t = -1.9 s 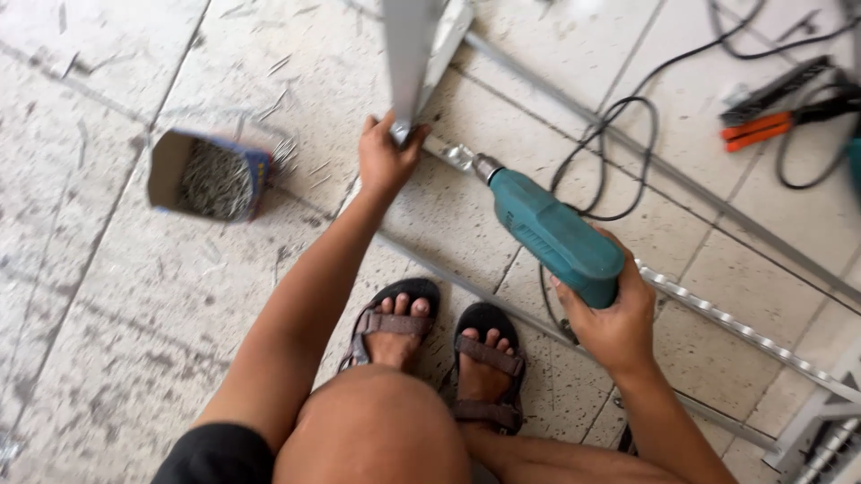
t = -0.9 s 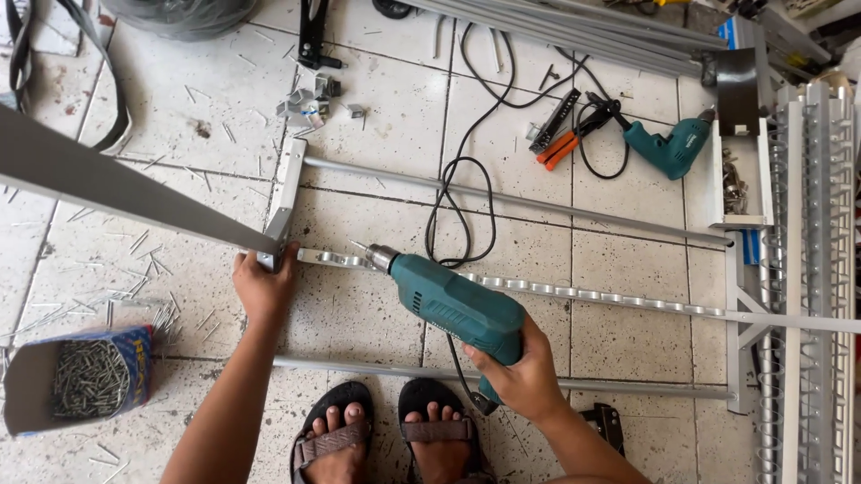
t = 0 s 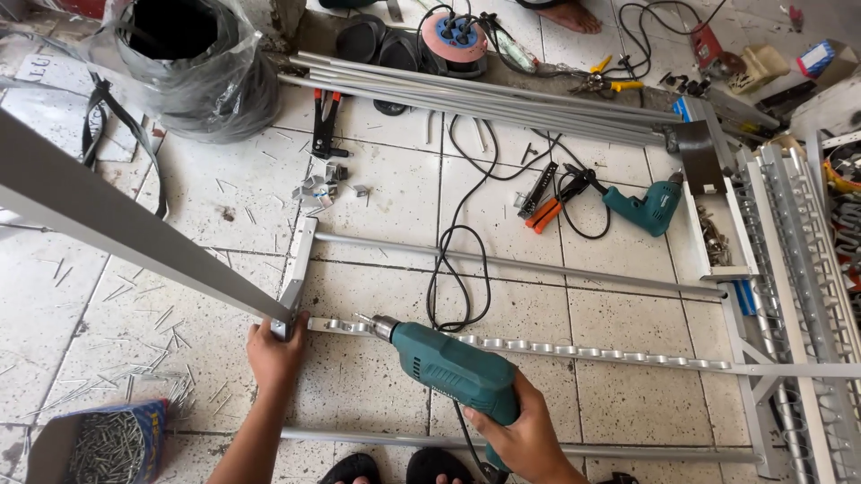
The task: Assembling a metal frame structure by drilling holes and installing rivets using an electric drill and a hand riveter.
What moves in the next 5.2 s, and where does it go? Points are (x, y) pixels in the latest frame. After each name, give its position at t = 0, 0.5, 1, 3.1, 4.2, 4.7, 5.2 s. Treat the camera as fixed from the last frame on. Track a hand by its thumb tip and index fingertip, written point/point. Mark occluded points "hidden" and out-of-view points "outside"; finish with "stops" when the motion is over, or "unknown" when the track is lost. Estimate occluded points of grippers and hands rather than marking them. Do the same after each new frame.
teal corded electric drill with bit: (453, 368) (450, 368) (449, 371) (445, 384) (392, 349) stops
left hand: (306, 316)/(294, 329) (306, 315)/(294, 329) (307, 316)/(295, 328) (347, 434)/(328, 443) (312, 317)/(300, 323) stops
right hand: (466, 409)/(475, 366) (463, 412)/(471, 366) (463, 411)/(470, 369) (461, 420)/(467, 368) (418, 386)/(414, 330) stops

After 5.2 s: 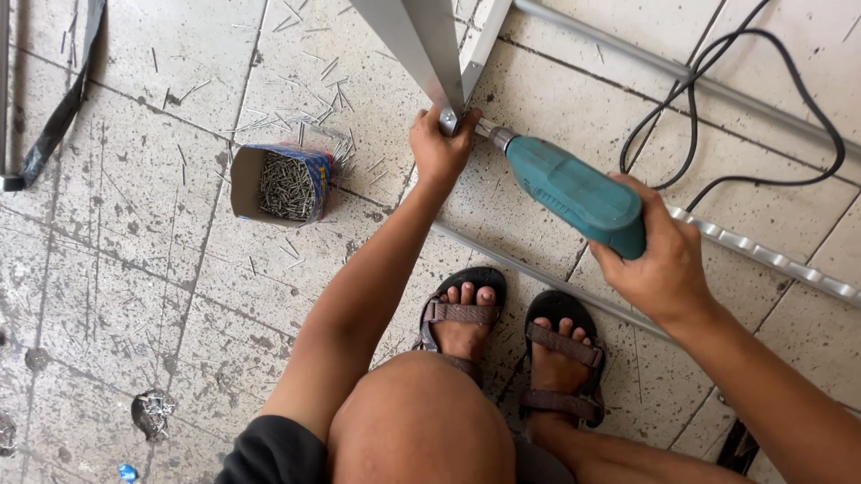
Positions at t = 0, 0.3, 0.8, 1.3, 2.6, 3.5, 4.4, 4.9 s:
teal corded electric drill with bit: (573, 192) (568, 178) (547, 156) (546, 157) (546, 160) outside stops
black hand riveter with yellow grips: (737, 446) (737, 446) (737, 446) (737, 446) (737, 446) hidden (723, 430) (737, 458)
left hand: (480, 115)/(464, 120) (479, 116)/(465, 120) (481, 117)/(465, 114) (480, 120)/(461, 101) (480, 118)/(465, 118) (484, 122)/(456, 110) (454, 115)/(429, 104) (303, 111)/(287, 103)
right hand: (589, 244)/(619, 183) (598, 223)/(602, 156) (613, 200)/(573, 127) (613, 203)/(573, 129) (613, 202)/(572, 140) outside (710, 436)/(781, 464) outside

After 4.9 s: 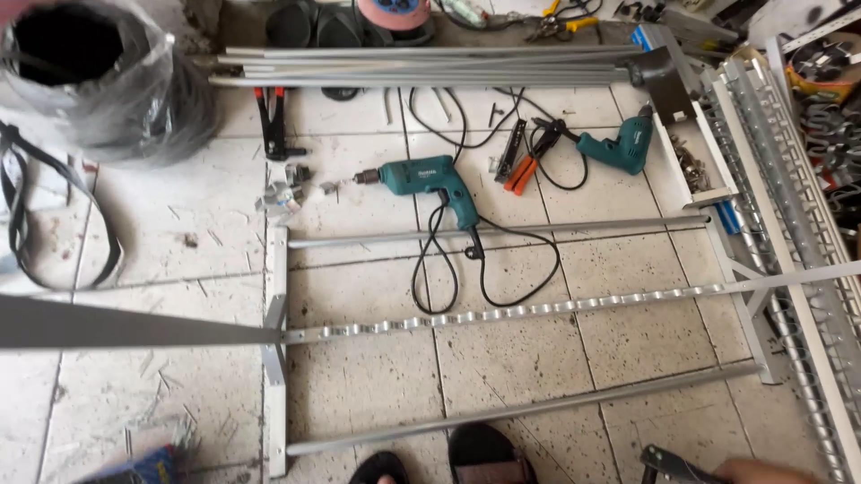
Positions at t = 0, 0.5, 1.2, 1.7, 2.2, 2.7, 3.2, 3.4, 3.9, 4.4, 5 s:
black hand riveter with yellow grips: (679, 469) (800, 271) (517, 261) (395, 405) (442, 423) (406, 434) (399, 433) (386, 442) (381, 402) (325, 366) (314, 366)
left hand: (133, 411)/(113, 412) (114, 452)/(105, 449) (321, 447)/(333, 443) unknown
right hand: (715, 456)/(711, 454) (755, 255)/(726, 246) (522, 294)/(520, 287) (412, 420)/(429, 403) (455, 442)/(466, 423) (407, 453)/(425, 450) (398, 446)/(418, 447) (386, 454)/(404, 455) (368, 427)/(372, 409) (321, 376)/(339, 360) (311, 380)/(326, 361)

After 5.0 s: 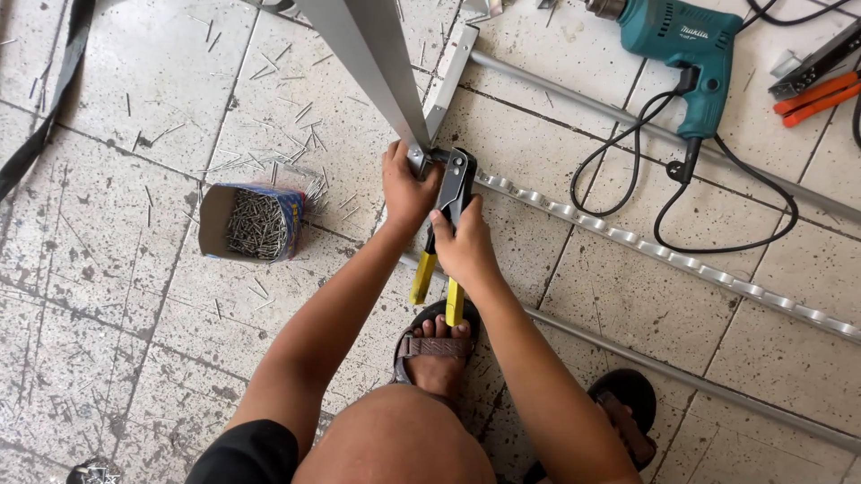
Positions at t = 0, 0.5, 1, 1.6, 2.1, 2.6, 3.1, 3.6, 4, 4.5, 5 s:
black hand riveter with yellow grips: (452, 206) (450, 206) (453, 218) (448, 220) (452, 225) (446, 220) (457, 217) (440, 215) (443, 210) (449, 228) (441, 244)
left hand: (439, 169)/(424, 155) (467, 194)/(407, 153) (470, 170)/(423, 155) (468, 173)/(421, 159) (469, 173)/(425, 164) (466, 176)/(416, 161) (468, 177)/(426, 162) (465, 173)/(419, 155) (460, 177)/(426, 163) (469, 188)/(403, 163) (435, 259)/(414, 248)
right hand: (440, 216)/(458, 206) (428, 226)/(450, 212) (409, 281)/(409, 282) (406, 278)/(406, 280) (430, 283)/(432, 280) (397, 279)/(401, 273) (482, 253)/(465, 263) (399, 264)/(401, 270) (454, 306)/(441, 282) (423, 259)/(421, 278) (483, 330)/(498, 336)

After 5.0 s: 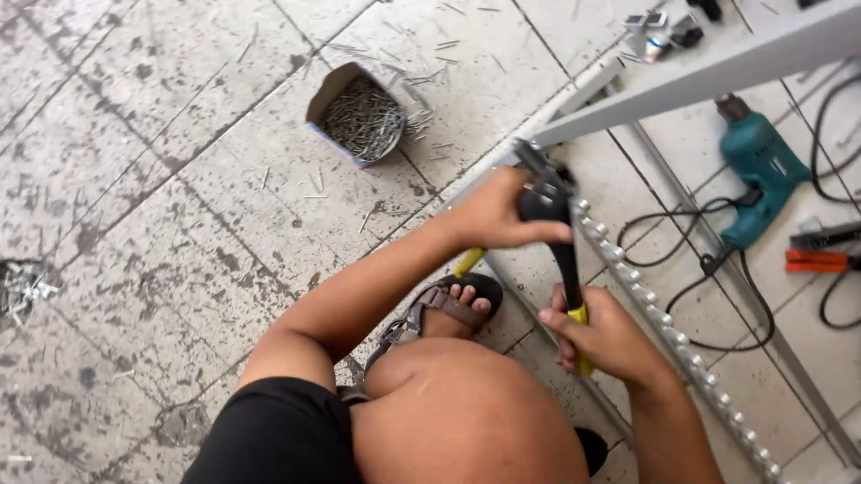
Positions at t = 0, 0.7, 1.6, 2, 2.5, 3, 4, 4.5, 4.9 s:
black hand riveter with yellow grips: (552, 222) (499, 271) (515, 266) (517, 262) (519, 264) (523, 267) (584, 281) (559, 214) (561, 206)
small silver blind rivet: hidden hidden (471, 208) (483, 201) (479, 198) (481, 200) (569, 219) hidden hidden
left hand: (559, 230)/(525, 214) (361, 130)/(355, 128) (463, 202)/(462, 197) (471, 187)/(470, 183) (465, 187)/(465, 182) (467, 189)/(469, 183) (527, 165)/(520, 129) (538, 148)/(525, 131) (535, 150)/(528, 137)
right hand: (541, 309)/(549, 320) (491, 281)/(487, 273) (510, 275)/(498, 273) (511, 268)/(498, 265) (514, 268)/(500, 264) (519, 274)/(504, 273) (576, 276)/(586, 273) (551, 209)/(565, 206) (550, 203)/(563, 201)

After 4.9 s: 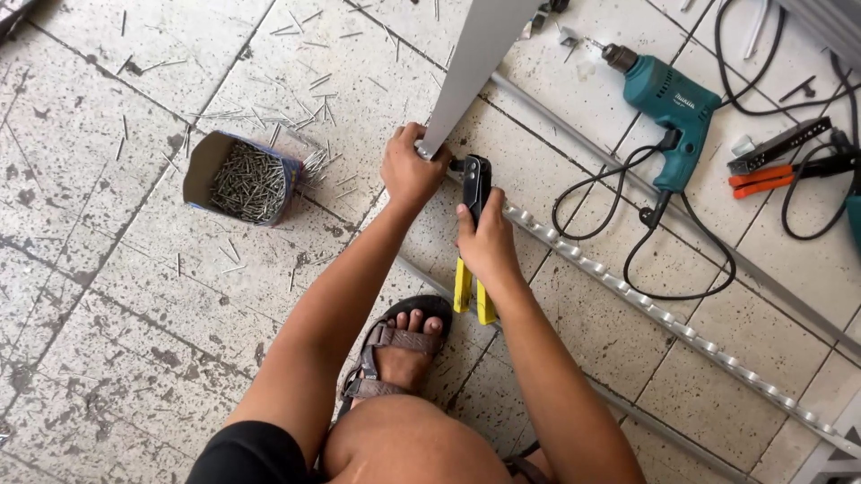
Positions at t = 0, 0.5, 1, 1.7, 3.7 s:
black hand riveter with yellow grips: (475, 208) (462, 214) (460, 216) (447, 225) (448, 215)
left hand: (444, 156)/(433, 144) (407, 199)/(385, 176) (479, 173)/(418, 145) (478, 178)/(423, 153) (467, 172)/(417, 153)
right hand: (461, 210)/(478, 202) (444, 216)/(479, 198) (450, 226)/(473, 205) (460, 256)/(460, 259) unknown

